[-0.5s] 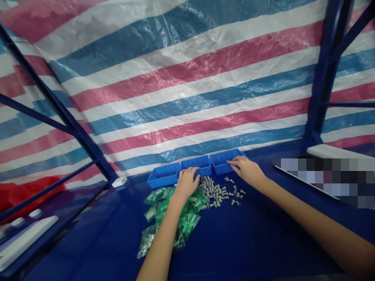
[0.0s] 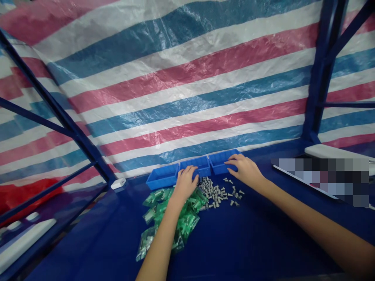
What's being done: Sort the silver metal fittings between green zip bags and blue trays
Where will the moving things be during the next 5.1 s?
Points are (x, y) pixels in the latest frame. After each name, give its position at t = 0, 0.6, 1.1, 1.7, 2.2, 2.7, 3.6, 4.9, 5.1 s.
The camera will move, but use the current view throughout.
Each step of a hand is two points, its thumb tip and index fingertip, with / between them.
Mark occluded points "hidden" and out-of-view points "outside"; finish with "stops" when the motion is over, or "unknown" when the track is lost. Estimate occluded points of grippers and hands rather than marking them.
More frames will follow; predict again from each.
small silver metal fitting: hidden (219, 180) (211, 172) (211, 175) (211, 173) (231, 158) (219, 163) hidden hidden
small silver metal fitting: hidden hidden hidden hidden hidden hidden (236, 190) (215, 174) (213, 174)
left hand: (197, 175)/(200, 169) (216, 180)/(218, 184) (211, 170)/(213, 180) (211, 170)/(210, 181) (209, 171)/(213, 178) (238, 197)/(238, 194) (235, 190)/(235, 193) (215, 173)/(216, 183) (213, 172)/(216, 182)
right hand: (229, 168)/(225, 165) (225, 182)/(221, 182) (215, 174)/(212, 171) (213, 178)/(210, 176) (215, 173)/(213, 171) (230, 157)/(232, 157) (249, 203)/(238, 191) (217, 180)/(213, 171) (217, 178)/(213, 171)

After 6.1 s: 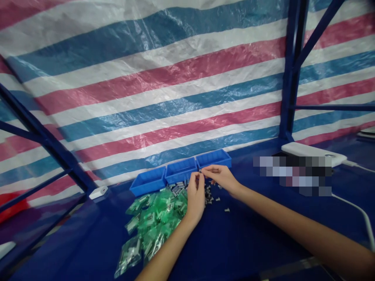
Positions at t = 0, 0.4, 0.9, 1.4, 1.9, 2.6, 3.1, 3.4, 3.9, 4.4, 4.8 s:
small silver metal fitting: (200, 171) (209, 164) hidden hidden hidden hidden hidden hidden hidden hidden hidden
small silver metal fitting: hidden hidden hidden (216, 194) (215, 192) (214, 192) (206, 176) (203, 176) (196, 174) stops
left hand: (202, 174)/(205, 177) (224, 191)/(222, 180) (227, 202)/(224, 202) (215, 194)/(218, 191) (213, 194)/(213, 193) (213, 194)/(212, 194) (206, 179)/(206, 180) (201, 176)/(202, 177) (197, 176)/(198, 175) (195, 174)/(196, 176) (196, 172)/(199, 180)
right hand: (202, 171)/(201, 171) (209, 163)/(209, 165) (216, 159)/(213, 156) (213, 166)/(208, 165) (211, 169)/(206, 168) (209, 172)/(204, 171) (205, 172)/(203, 176) (204, 174)/(202, 177) (206, 194)/(203, 192) (202, 183)/(200, 182) (201, 177)/(198, 174)

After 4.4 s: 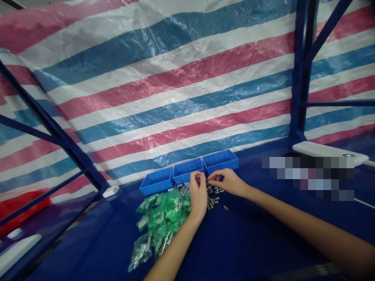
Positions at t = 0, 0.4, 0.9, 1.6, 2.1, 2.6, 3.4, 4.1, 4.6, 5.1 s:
small silver metal fitting: hidden hidden hidden (226, 194) (209, 172) (210, 171) (220, 163) hidden hidden hidden
left hand: (202, 174)/(204, 176) (203, 173)/(206, 180) (204, 173)/(210, 180) (226, 195)/(226, 195) (207, 174)/(208, 172) (208, 175)/(208, 173) (225, 195)/(224, 192) (227, 198)/(225, 196) (228, 196)/(229, 197) (223, 189)/(223, 186)
right hand: (210, 183)/(207, 182) (208, 177)/(206, 174) (208, 175)/(206, 174) (221, 162)/(218, 159) (209, 171)/(204, 180) (209, 170)/(210, 178) (220, 164)/(218, 165) (221, 161)/(218, 158) (221, 165)/(216, 163) (218, 170)/(212, 167)

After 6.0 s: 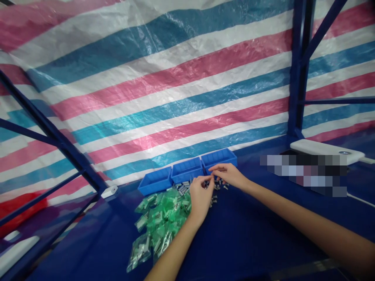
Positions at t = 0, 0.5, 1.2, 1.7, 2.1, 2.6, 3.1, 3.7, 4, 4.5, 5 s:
small silver metal fitting: (212, 177) (205, 170) (207, 169) (217, 163) hidden hidden hidden hidden hidden hidden hidden
small silver metal fitting: hidden hidden hidden hidden hidden (225, 188) (221, 187) (216, 184) (211, 174) (205, 175) (203, 171)
left hand: (212, 179)/(215, 179) (204, 172)/(203, 168) (207, 172)/(203, 164) (218, 190)/(216, 188) (219, 191)/(219, 191) (224, 195)/(224, 184) (217, 191)/(219, 190) (217, 192)/(217, 188) (208, 177)/(209, 181) (204, 174)/(209, 182) (203, 173)/(208, 174)
right hand: (213, 173)/(208, 171) (205, 172)/(203, 180) (208, 169)/(207, 174) (217, 163)/(215, 163) (219, 162)/(217, 156) (228, 192)/(218, 177) (222, 185)/(219, 185) (217, 185)/(214, 182) (215, 178)/(211, 173) (209, 179)/(205, 172) (208, 174)/(205, 168)

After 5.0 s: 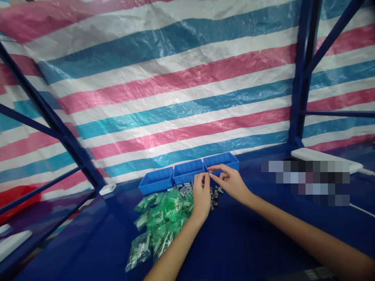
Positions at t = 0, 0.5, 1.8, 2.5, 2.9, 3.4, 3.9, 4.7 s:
small silver metal fitting: (208, 172) (209, 172) (222, 166) hidden hidden hidden hidden hidden
small silver metal fitting: hidden hidden hidden (228, 195) (214, 175) (211, 176) stops
left hand: (207, 175)/(212, 176) (206, 172)/(210, 175) (229, 197)/(233, 191) (227, 196)/(232, 196) (214, 179)/(213, 174) (210, 174)/(209, 175) (210, 174)/(211, 176) (208, 173)/(210, 173)
right hand: (212, 175)/(209, 170) (212, 176)/(208, 170) (225, 166)/(221, 167) (221, 166)/(218, 160) (215, 172)/(213, 175) (213, 181)/(210, 178) (213, 174)/(211, 174) (211, 177)/(207, 179)

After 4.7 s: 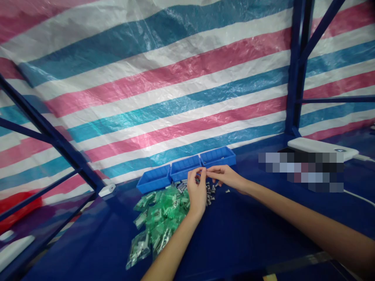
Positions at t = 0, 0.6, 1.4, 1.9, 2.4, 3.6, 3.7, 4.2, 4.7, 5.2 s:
small silver metal fitting: (206, 170) (207, 169) (216, 163) hidden hidden hidden hidden hidden hidden hidden
small silver metal fitting: hidden hidden hidden hidden (223, 188) (209, 172) (209, 172) (205, 169) (207, 169) (220, 158)
left hand: (203, 169)/(205, 170) (205, 170)/(206, 171) (230, 193)/(232, 188) (226, 191)/(225, 191) (221, 190)/(222, 188) (211, 177)/(210, 176) (211, 177)/(210, 176) (204, 173)/(207, 171) (206, 173)/(205, 171) (224, 190)/(226, 183)
right hand: (206, 174)/(203, 175) (209, 170)/(208, 173) (217, 163)/(215, 163) (217, 160)/(214, 154) (227, 182)/(222, 179) (210, 172)/(207, 171) (211, 171)/(208, 170) (207, 172)/(204, 173) (208, 168)/(205, 173) (220, 158)/(219, 158)

